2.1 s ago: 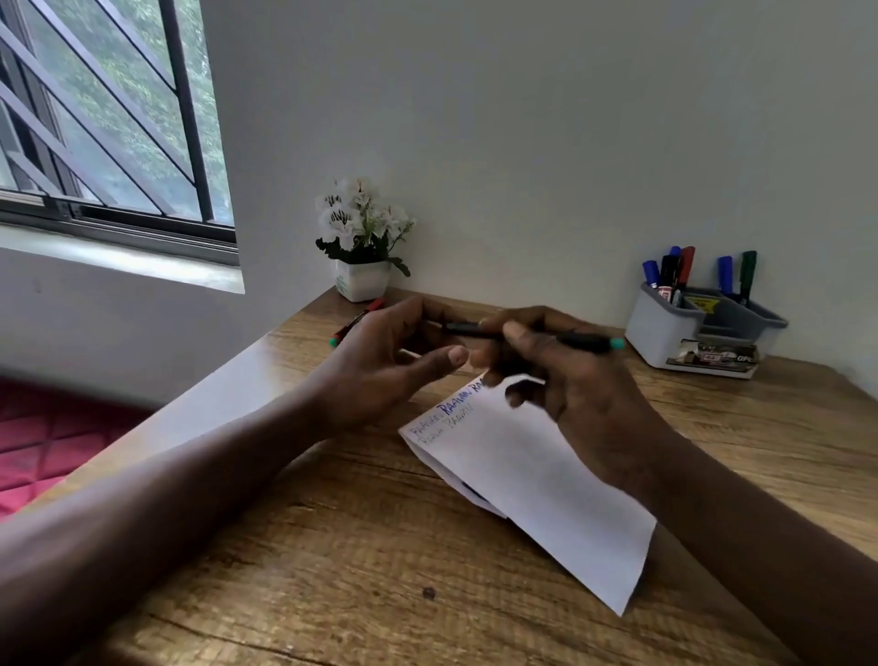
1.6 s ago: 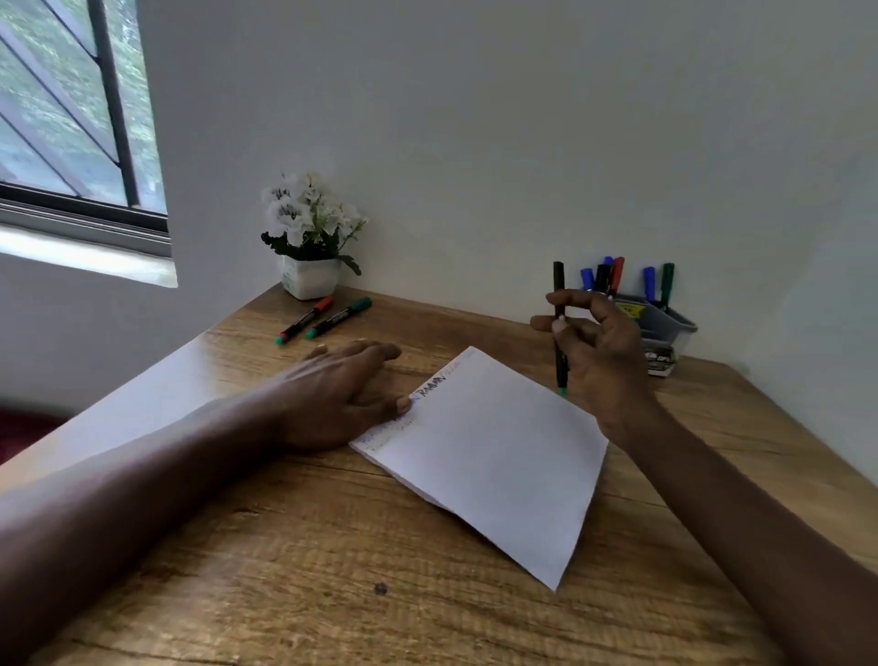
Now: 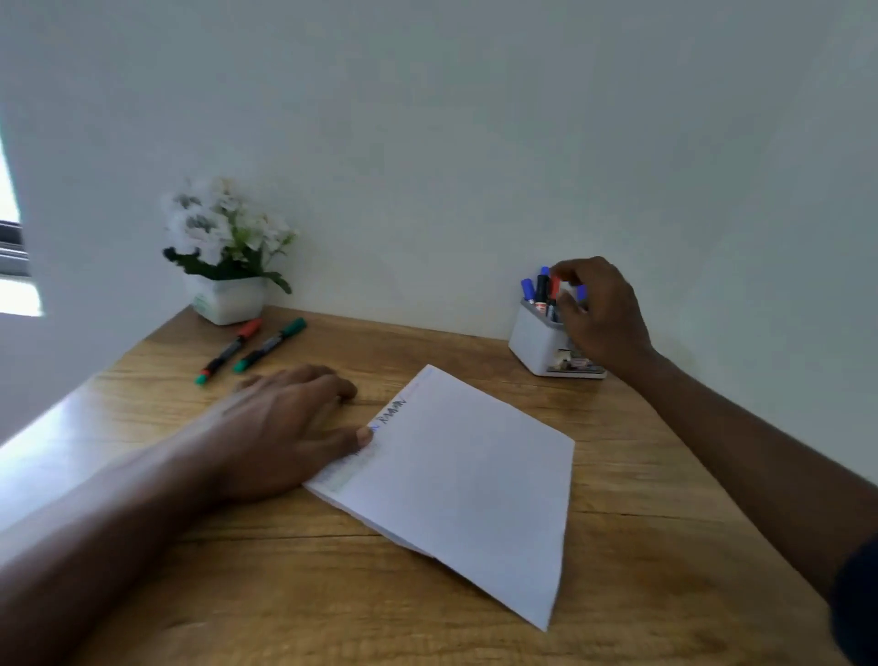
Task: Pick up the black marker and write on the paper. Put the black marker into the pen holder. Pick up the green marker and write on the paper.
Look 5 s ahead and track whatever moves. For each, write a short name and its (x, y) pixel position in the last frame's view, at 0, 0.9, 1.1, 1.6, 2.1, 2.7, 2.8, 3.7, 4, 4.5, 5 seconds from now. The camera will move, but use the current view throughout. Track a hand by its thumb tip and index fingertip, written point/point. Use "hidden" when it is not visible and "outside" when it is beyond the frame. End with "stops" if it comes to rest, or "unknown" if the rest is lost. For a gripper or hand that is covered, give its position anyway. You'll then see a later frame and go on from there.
green marker: (269, 345) (268, 345) (309, 324) (456, 370) (445, 385) (448, 382) (472, 371) (454, 391) (479, 387) (464, 418) (453, 400)
green marker cap: (292, 328) hidden hidden (395, 379) (397, 405) (385, 408) (364, 386) (340, 407) (334, 413) stops
left hand: (382, 429)/(365, 394) (361, 423)/(383, 388) (358, 421)/(382, 388) (378, 404)/(386, 345) (390, 410)/(403, 394) (386, 416)/(410, 373) (365, 395)/(376, 366) (366, 408)/(345, 375) (373, 437)/(331, 375) stops
right hand: (564, 294)/(555, 272) (295, 335)/(282, 332) (340, 323)/(333, 315) (425, 375)/(418, 367) (417, 369)/(412, 391) (437, 349)/(416, 383) (456, 340)/(428, 373) (409, 373)/(403, 399) (421, 371)/(400, 391) (401, 441)/(397, 431) (400, 435)/(410, 440)

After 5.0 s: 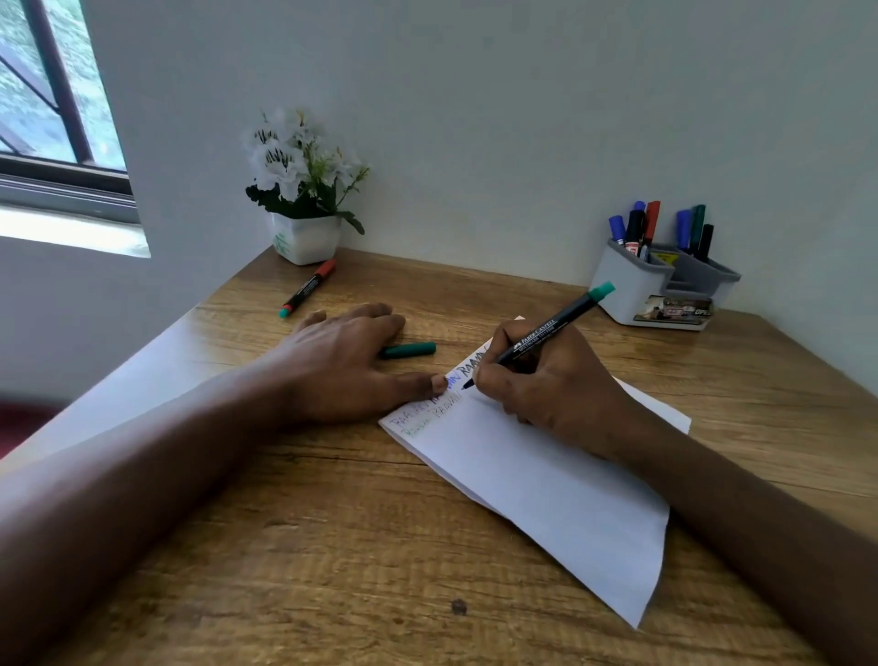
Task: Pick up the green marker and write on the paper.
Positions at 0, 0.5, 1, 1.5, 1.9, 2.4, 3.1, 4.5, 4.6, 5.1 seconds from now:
green marker: (540, 335) (533, 336) (545, 333) (547, 333) (548, 332) (547, 329) (558, 325) (557, 325) (573, 320) (563, 333)
left hand: (446, 374)/(410, 314) (447, 377)/(410, 315) (446, 378)/(411, 316) (445, 375)/(411, 316) (446, 377)/(412, 316) (446, 375)/(413, 318) (444, 374)/(412, 316) (445, 374)/(416, 317) (441, 370)/(420, 317) (424, 354)/(429, 345)
right hand: (476, 374)/(487, 380) (471, 370)/(479, 376) (477, 364)/(494, 376) (481, 361)/(495, 375) (480, 362)/(497, 376) (480, 359)/(501, 372) (489, 347)/(504, 363) (490, 344)/(496, 356) (505, 333)/(505, 349) (514, 302)/(477, 329)

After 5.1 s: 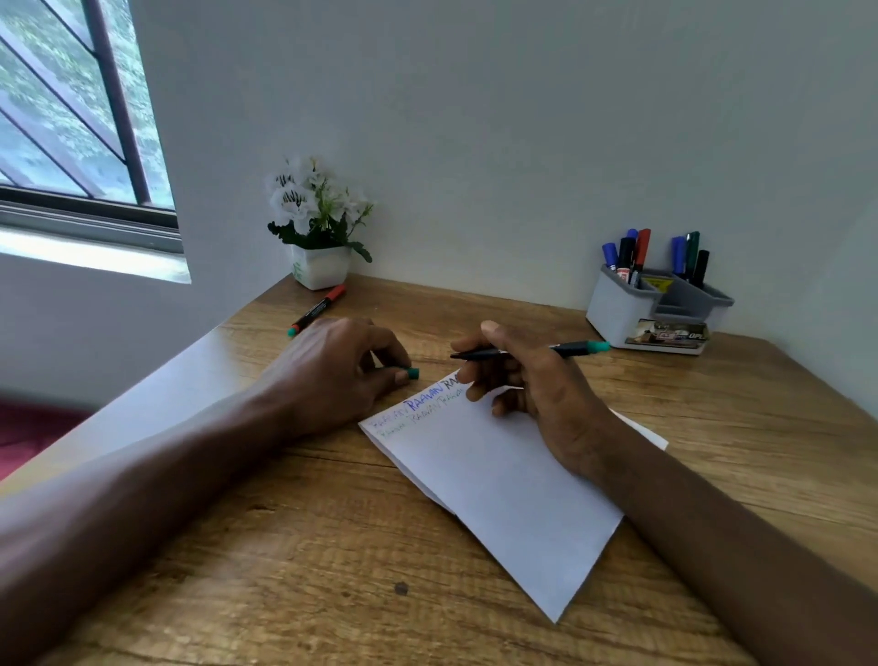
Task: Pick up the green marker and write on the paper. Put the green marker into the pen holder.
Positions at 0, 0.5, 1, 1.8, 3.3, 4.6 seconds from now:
green marker: (531, 352) (520, 355) (509, 349) (507, 327) (719, 233) (692, 268)
green marker cap: (407, 373) (407, 351) (430, 357) (439, 330) (736, 202) (692, 247)
left hand: (407, 370)/(414, 362) (402, 355)/(417, 347) (421, 363)/(430, 351) (443, 351)/(438, 330) (426, 387)/(432, 340) (428, 388)/(429, 338)
right hand: (486, 323)/(454, 347) (478, 348)/(468, 347) (461, 350)/(467, 352) (484, 307)/(461, 324) (713, 242)/(725, 228) (407, 288)/(381, 277)

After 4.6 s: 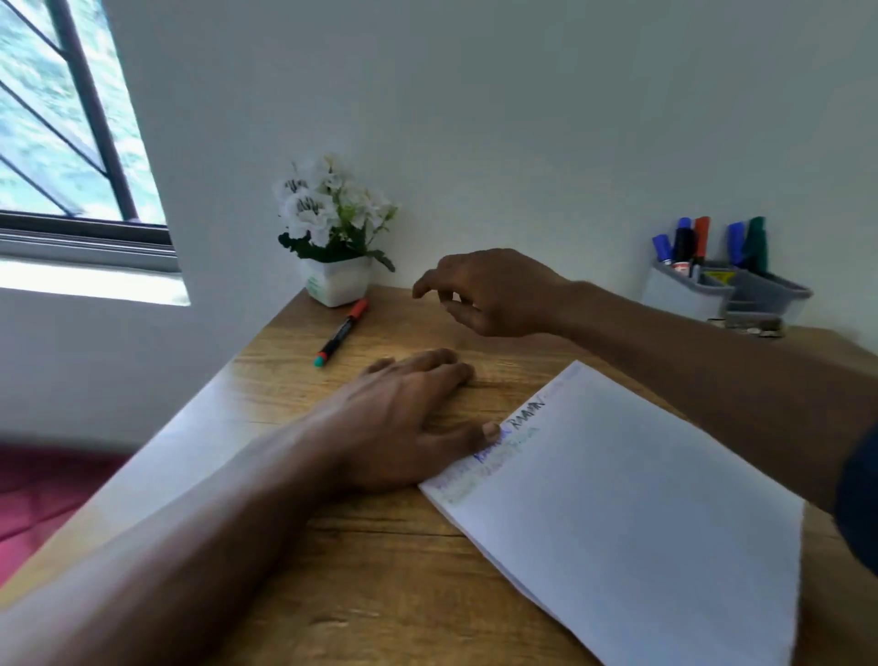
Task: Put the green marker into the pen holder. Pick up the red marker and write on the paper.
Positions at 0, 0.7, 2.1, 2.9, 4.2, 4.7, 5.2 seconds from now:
red marker: (342, 332) (418, 308) (583, 375) (594, 374) (649, 379) (626, 381) (621, 383)
red marker cap: (358, 310) hidden (519, 403) (526, 398) (457, 401) stops
left hand: (498, 425)/(482, 360) (498, 423)/(479, 359) (543, 422)/(559, 380) (549, 414)/(566, 368) (501, 433)/(427, 354) stops
right hand: (445, 300)/(413, 289) (443, 308)/(436, 293) (554, 354)/(550, 356) (589, 326)/(566, 355) (572, 362)/(551, 372) (551, 413)/(555, 416) (546, 415)/(566, 427)

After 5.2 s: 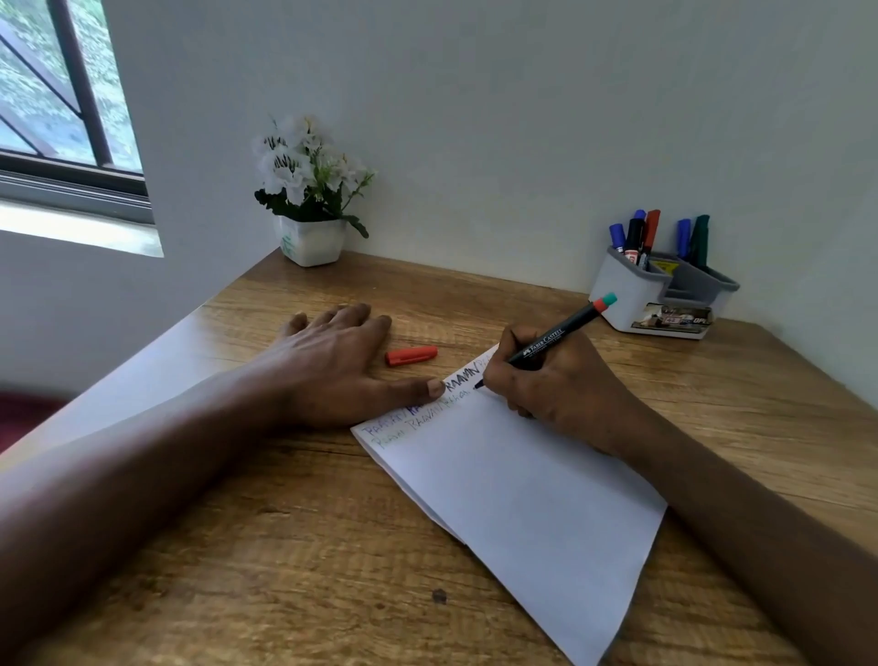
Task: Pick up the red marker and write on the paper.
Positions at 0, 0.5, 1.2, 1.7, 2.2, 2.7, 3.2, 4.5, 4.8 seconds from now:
red marker: (547, 341) (548, 340) (555, 335) (552, 334) (553, 334) (554, 333) (555, 332) (544, 350) (532, 351)
red marker cap: (412, 356) (412, 356) (412, 356) (412, 356) (412, 356) (412, 356) (412, 356) (432, 349) (446, 354)
left hand: (442, 382)/(393, 318) (437, 383)/(396, 316) (437, 381)/(395, 317) (434, 381)/(396, 317) (433, 381)/(396, 322) (433, 381)/(397, 321) (435, 379)/(398, 323) (429, 356)/(441, 346) (436, 355)/(450, 348)
right hand: (487, 370)/(502, 380) (486, 369)/(503, 380) (492, 360)/(509, 374) (492, 359)/(510, 373) (493, 352)/(512, 371) (493, 355)/(513, 371) (495, 356)/(511, 369) (491, 348)/(490, 345) (491, 342)/(473, 343)

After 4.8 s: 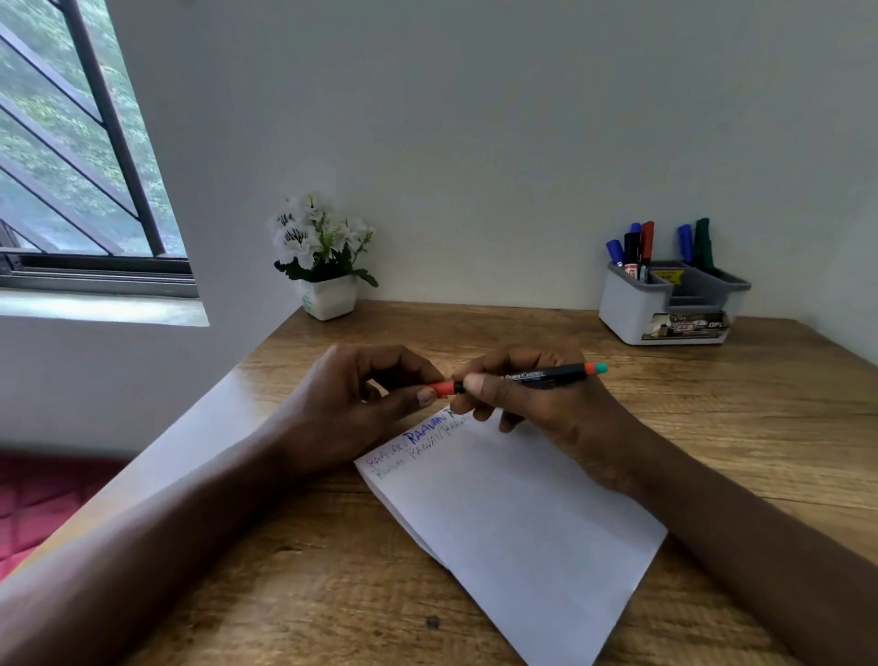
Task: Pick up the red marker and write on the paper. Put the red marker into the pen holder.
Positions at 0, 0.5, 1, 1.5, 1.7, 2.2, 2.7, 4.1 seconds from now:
red marker: (519, 379) (484, 365) (474, 368) (500, 338) (542, 327) (622, 290) (762, 203) (724, 248)
red marker cap: (440, 390) (431, 380) (427, 386) (453, 319) (508, 289) (616, 243) (782, 155) (724, 224)
left hand: (431, 392)/(443, 385) (443, 391)/(453, 373) (433, 395)/(439, 385) (428, 389)/(420, 353) (447, 386)/(422, 347) (480, 373)/(444, 338) (477, 377)/(446, 338) (466, 372)/(441, 351)
right hand: (475, 376)/(462, 378) (483, 353)/(483, 374) (475, 361)/(465, 375) (543, 305)/(484, 315) (556, 298)/(520, 298) (616, 299)/(621, 272) (763, 195)/(772, 192) (523, 477)/(507, 409)

